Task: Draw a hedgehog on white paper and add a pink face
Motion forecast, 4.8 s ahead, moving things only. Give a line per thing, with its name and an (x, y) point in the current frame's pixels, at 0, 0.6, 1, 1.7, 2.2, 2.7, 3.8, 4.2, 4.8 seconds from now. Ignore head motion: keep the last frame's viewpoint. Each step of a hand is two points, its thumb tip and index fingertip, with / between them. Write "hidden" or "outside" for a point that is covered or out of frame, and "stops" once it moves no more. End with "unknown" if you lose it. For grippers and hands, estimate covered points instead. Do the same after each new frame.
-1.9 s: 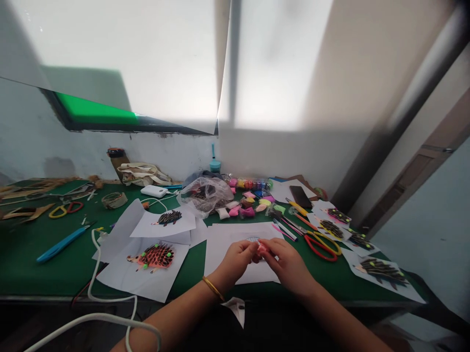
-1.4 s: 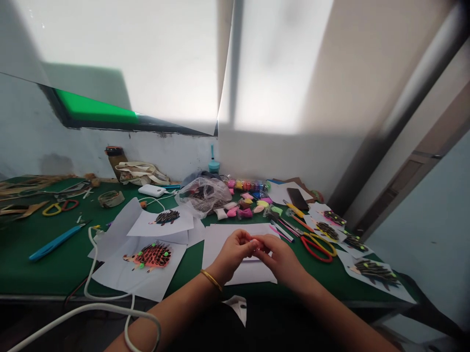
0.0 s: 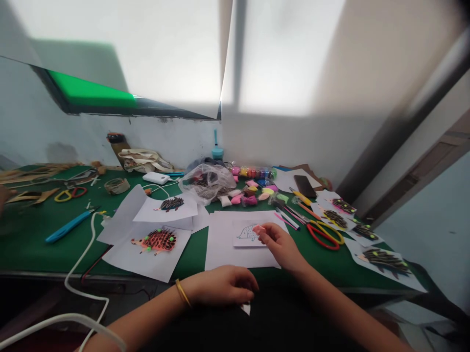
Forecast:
pink clay lump: (258, 230) (258, 230) (253, 229) (255, 240) (257, 244) (256, 242) (267, 255) (265, 258) (269, 260)
left hand: (254, 300)/(261, 295) (257, 226)/(257, 232) (256, 226)/(255, 230) (259, 233)/(257, 243) (260, 235)/(258, 244) (266, 243)/(263, 244) (273, 254)/(274, 264) (274, 260)/(275, 268) (272, 255)/(275, 270)
right hand: (260, 232)/(258, 231) (255, 233)/(253, 229) (257, 235)/(252, 226) (254, 246)/(251, 233) (255, 246)/(253, 231) (254, 256)/(253, 237) (263, 256)/(265, 260) (264, 268)/(260, 258) (268, 262)/(266, 263)

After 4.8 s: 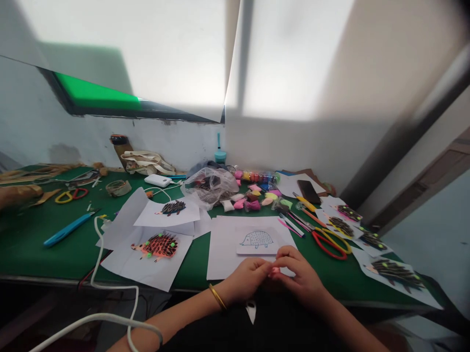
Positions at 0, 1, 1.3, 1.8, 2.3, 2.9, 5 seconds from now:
pink clay lump: (275, 271) (256, 251) (262, 256) (263, 261) (263, 257) (266, 261) hidden
left hand: (279, 266)/(282, 282) (264, 249)/(264, 248) (266, 249)/(267, 265) (267, 250)/(265, 267) (266, 251)/(267, 261) (266, 249)/(266, 270) unknown
right hand: (274, 273)/(272, 273) (273, 258)/(268, 247) (262, 265)/(258, 253) (264, 265)/(262, 255) (262, 272)/(258, 253) (264, 263)/(260, 262) (241, 289)/(229, 234)

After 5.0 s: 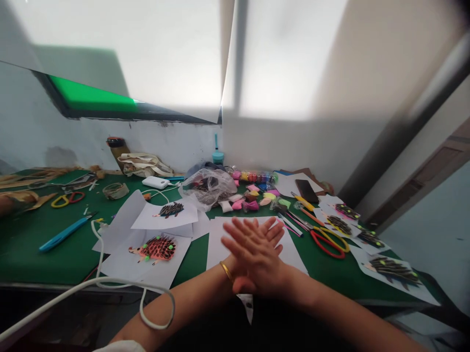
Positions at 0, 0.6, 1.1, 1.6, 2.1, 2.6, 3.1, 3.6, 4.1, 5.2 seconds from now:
right hand: (239, 291)/(226, 235) (247, 255)/(240, 214) (250, 261)/(238, 219) (248, 260)/(235, 224) (290, 190)/(296, 185) (298, 192)/(311, 190) (298, 192)/(309, 189) (297, 189)/(310, 187) (232, 258)/(226, 220) (246, 249)/(237, 217)

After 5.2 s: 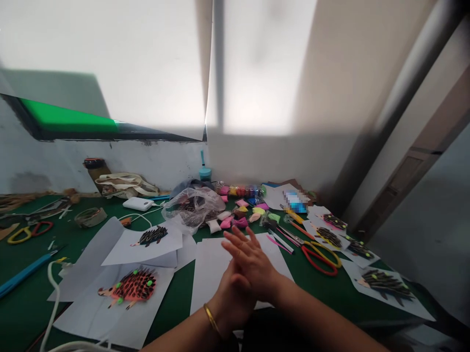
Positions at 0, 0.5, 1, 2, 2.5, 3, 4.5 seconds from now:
pink clay lump: hidden (242, 267) (243, 273) (246, 271) (245, 273) stops
right hand: (231, 284)/(222, 245) (246, 278)/(240, 270) (243, 281)/(238, 268) (245, 274)/(241, 270) (244, 285)/(243, 267) (242, 281)/(241, 284) (243, 277)/(243, 285)

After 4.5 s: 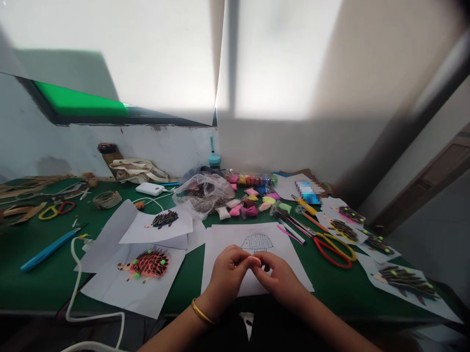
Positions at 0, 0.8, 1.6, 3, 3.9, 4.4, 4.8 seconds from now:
pink clay lump: (254, 262) (255, 266) (254, 260) (253, 258) (254, 264) (254, 260) (271, 243)
left hand: (256, 259)/(255, 262) (257, 263)/(257, 259) (254, 257)/(253, 259) (251, 253)/(251, 250) (253, 262)/(252, 263) (251, 256)/(252, 263) (238, 238)/(238, 239)
right hand: (252, 263)/(252, 271) (252, 266)/(251, 272) (253, 261)/(252, 271) (251, 258)/(250, 267) (251, 264)/(252, 271) (252, 259)/(253, 268) (272, 237)/(268, 240)

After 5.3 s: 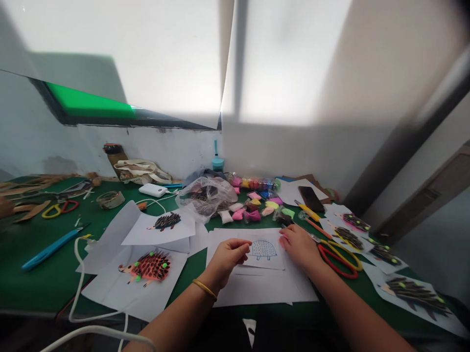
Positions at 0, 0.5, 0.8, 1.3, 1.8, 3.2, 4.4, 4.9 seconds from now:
small pink clay piece: (248, 247) (251, 252) (252, 249) (253, 250) (254, 251) (250, 251) (253, 254) (254, 259)
small paper with hedgehog outline: (262, 251) (262, 251) (262, 251) (262, 251) (262, 251) (251, 251) (253, 255) (257, 262)
left hand: (253, 245)/(252, 245) (255, 251)/(248, 252) (253, 248)/(252, 249) (253, 251)/(251, 244) (253, 247)/(251, 253) (248, 274)/(249, 268) (243, 242)/(244, 234) (249, 283)/(249, 280)
right hand: (283, 236)/(279, 235) (250, 252)/(251, 254) (253, 250)/(253, 252) (254, 249)/(255, 255) (251, 256)/(251, 250) (253, 248)/(253, 250) (257, 248)/(256, 251) (257, 254)/(257, 257)

